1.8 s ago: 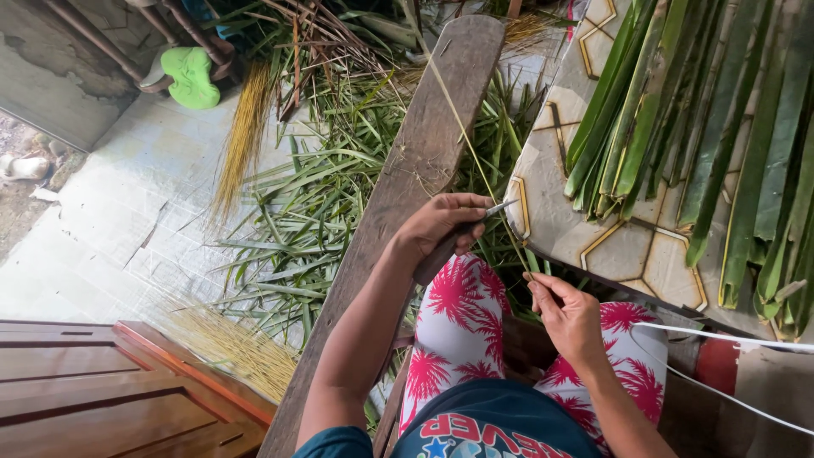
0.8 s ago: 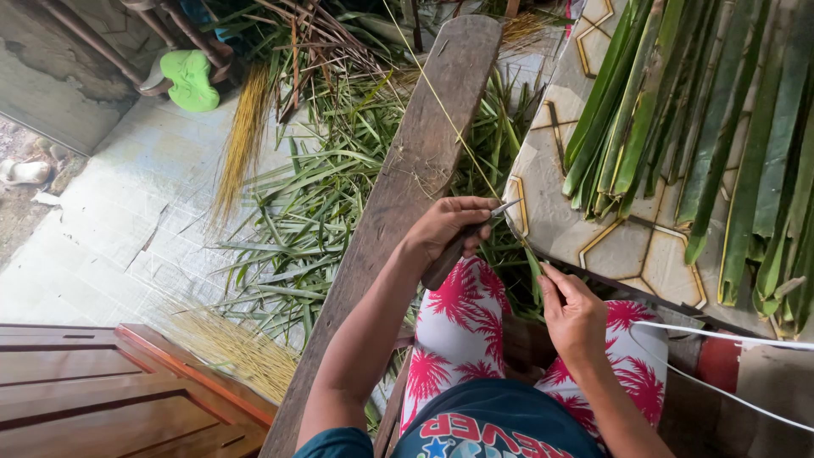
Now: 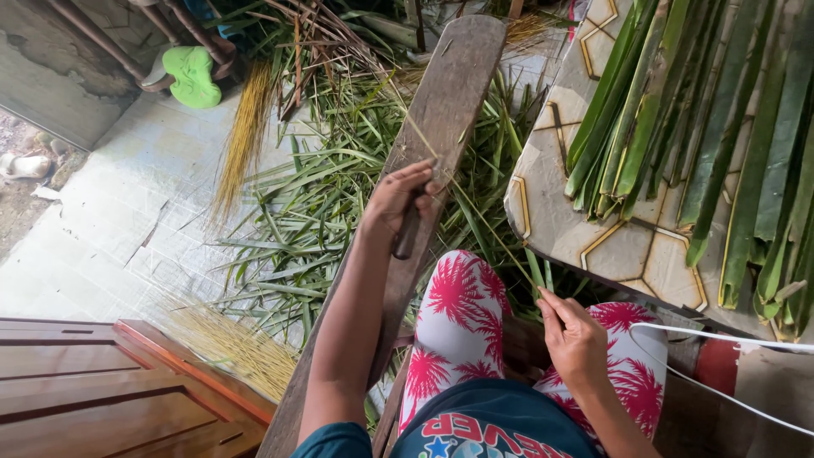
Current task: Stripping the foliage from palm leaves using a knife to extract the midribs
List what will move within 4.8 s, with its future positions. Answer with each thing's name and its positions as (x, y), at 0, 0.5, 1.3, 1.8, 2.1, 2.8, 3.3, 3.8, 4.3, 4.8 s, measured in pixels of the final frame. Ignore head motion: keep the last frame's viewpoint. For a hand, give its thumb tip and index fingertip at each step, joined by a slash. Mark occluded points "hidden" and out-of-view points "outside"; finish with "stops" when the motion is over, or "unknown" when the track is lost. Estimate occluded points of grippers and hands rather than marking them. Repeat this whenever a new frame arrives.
small knife with wooden handle: (415, 209) (463, 238) (411, 204) (468, 243) (460, 234) (475, 248) (437, 219) (471, 248) (466, 244) (453, 230)
thin palm leaf midrib: (440, 163) (464, 141) (458, 189) (466, 141) (461, 141) (468, 133) (452, 164) (466, 133) (476, 135) (464, 145)
left hand: (428, 177)/(438, 164) (487, 217)/(500, 205) (418, 168)/(422, 152) (491, 219)/(500, 210) (480, 209)/(487, 199) (501, 226)/(510, 217) (444, 189)/(448, 177) (495, 224)/(505, 214) (493, 220)/(502, 212) (470, 205)/(478, 195)
right hand: (539, 308)/(543, 288) (542, 289)/(545, 273) (543, 312)/(539, 303) (536, 283)/(533, 273) (539, 287)/(535, 280) (540, 272)/(540, 263) (536, 292)/(535, 283) (542, 270)/(540, 263) (528, 267)/(528, 261) (529, 286)/(526, 280)

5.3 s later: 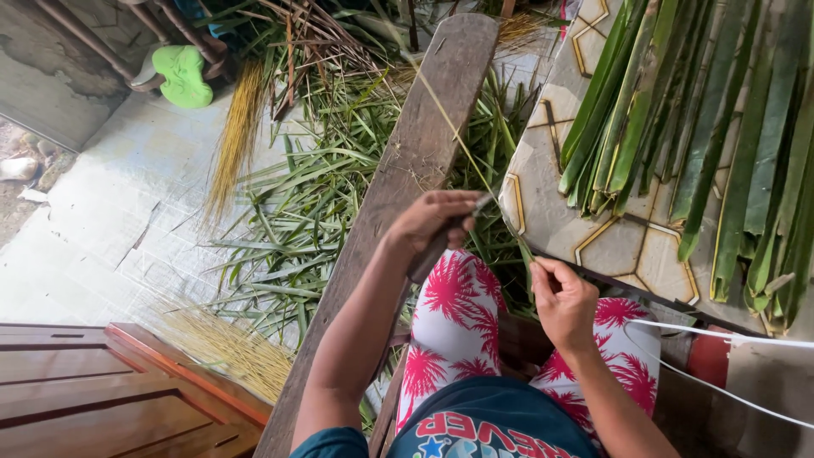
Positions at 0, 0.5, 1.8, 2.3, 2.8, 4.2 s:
small knife with wooden handle: (445, 234) (453, 232) (469, 250) (450, 229) (453, 231) (463, 243)
left hand: (466, 203)/(475, 193) (476, 207)/(485, 197) (490, 223)/(498, 214) (462, 201)/(466, 193) (468, 204)/(473, 195) (488, 217)/(495, 210)

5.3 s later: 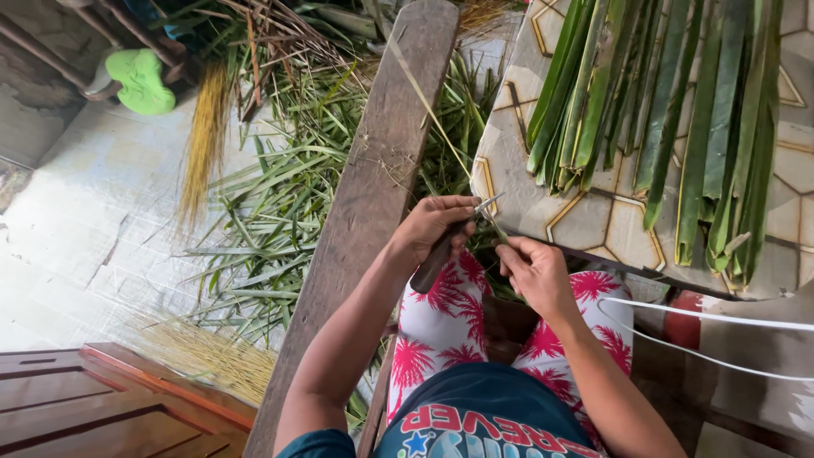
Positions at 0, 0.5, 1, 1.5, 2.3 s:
small knife with wooden handle: (449, 237) (433, 231) (378, 201) (378, 188) (370, 188)
thin palm leaf midrib: (434, 118) (438, 127) (418, 158) (444, 111) (443, 117)
left hand: (472, 211)/(480, 202) (457, 200)/(465, 191) (382, 162)/(386, 151) (385, 175)/(388, 166) (381, 175)/(373, 159)
right hand: (502, 247)/(493, 252) (505, 252)/(494, 256) (524, 281)/(511, 283) (542, 209)/(543, 201) (539, 217)/(547, 194)

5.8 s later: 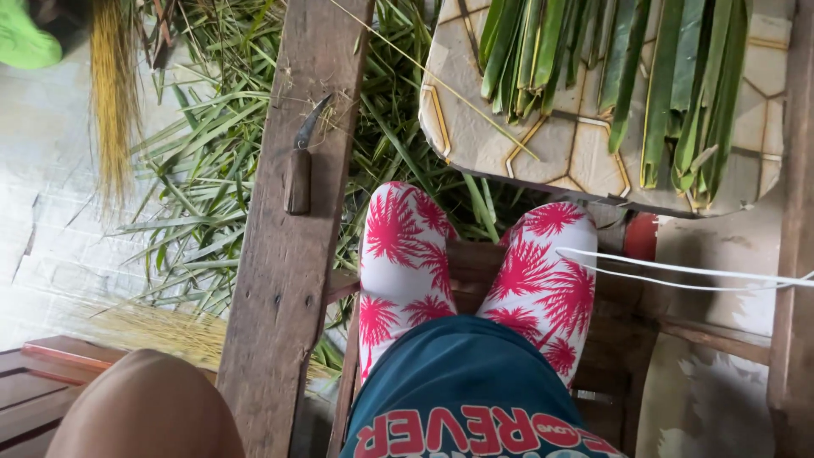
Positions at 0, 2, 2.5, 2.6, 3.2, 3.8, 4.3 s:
small knife with wooden handle: (301, 155) (301, 155) (301, 155) (301, 155) (299, 130) (302, 126) (284, 117)
thin palm leaf midrib: (417, 65) (417, 65) (417, 65) (417, 65) (417, 65) (353, 12) outside

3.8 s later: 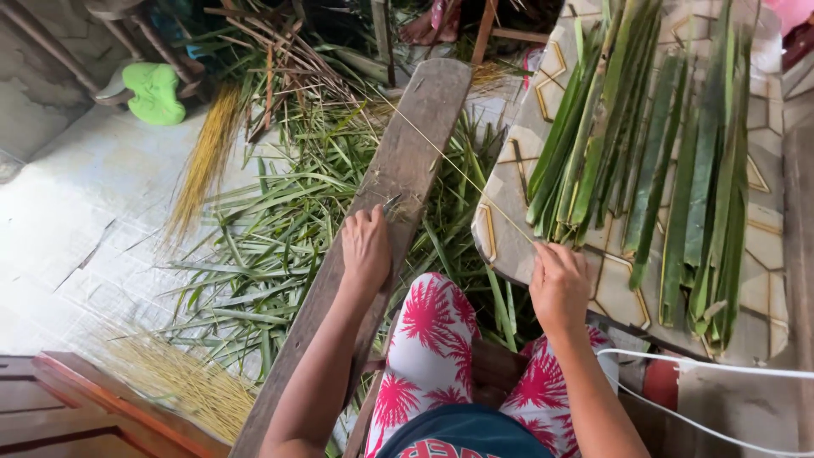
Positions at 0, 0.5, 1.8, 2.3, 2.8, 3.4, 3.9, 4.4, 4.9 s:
small knife with wooden handle: (375, 223) (365, 214) (417, 250) (390, 231) (415, 251) (396, 234) (408, 247) (432, 262) (426, 259)
thin palm leaf midrib: (443, 154) (462, 149) (394, 131) (392, 165) (419, 140) (405, 168) (405, 142) (426, 125) (426, 128)
left hand: (379, 235)/(379, 214) (375, 223)/(370, 198) (441, 228)/(451, 217) (400, 197)/(405, 184) (435, 221)/(445, 206) (407, 200)/(412, 184) (429, 215)/(437, 203) (457, 237)/(468, 224) (452, 235)/(462, 225)
right hand: (540, 259)/(537, 244) (539, 261)/(534, 245) (476, 261)/(468, 259) (489, 294)/(479, 293) (479, 250)/(467, 247) (479, 272)/(465, 268) (468, 252)/(457, 254) (476, 234)/(469, 243) (471, 243)/(463, 246)

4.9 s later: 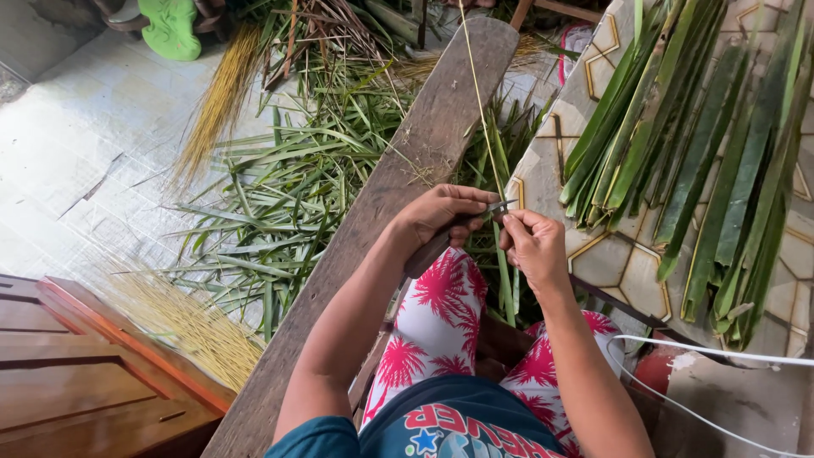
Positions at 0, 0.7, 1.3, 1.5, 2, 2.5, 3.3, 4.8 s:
small knife with wooden handle: (454, 229) (444, 225) (429, 206) (462, 236) (462, 239) (459, 236) (462, 236) (452, 223)
thin palm leaf midrib: (477, 89) (471, 103) (460, 117) (478, 101) (488, 93) (472, 96) (478, 91) (500, 104)
left hand: (484, 207)/(496, 198) (471, 190)/(481, 176) (452, 173)/(459, 162) (488, 204)/(498, 195) (495, 214)/(508, 206) (491, 214)/(503, 206) (495, 213)/(508, 202) (482, 189)/(493, 175)
right hand: (506, 217)/(496, 220) (512, 228)/(500, 233) (510, 240)/(499, 243) (517, 229)/(507, 231) (522, 217)/(506, 222) (518, 222)/(504, 226) (522, 218)/(510, 222) (529, 230)/(515, 234)

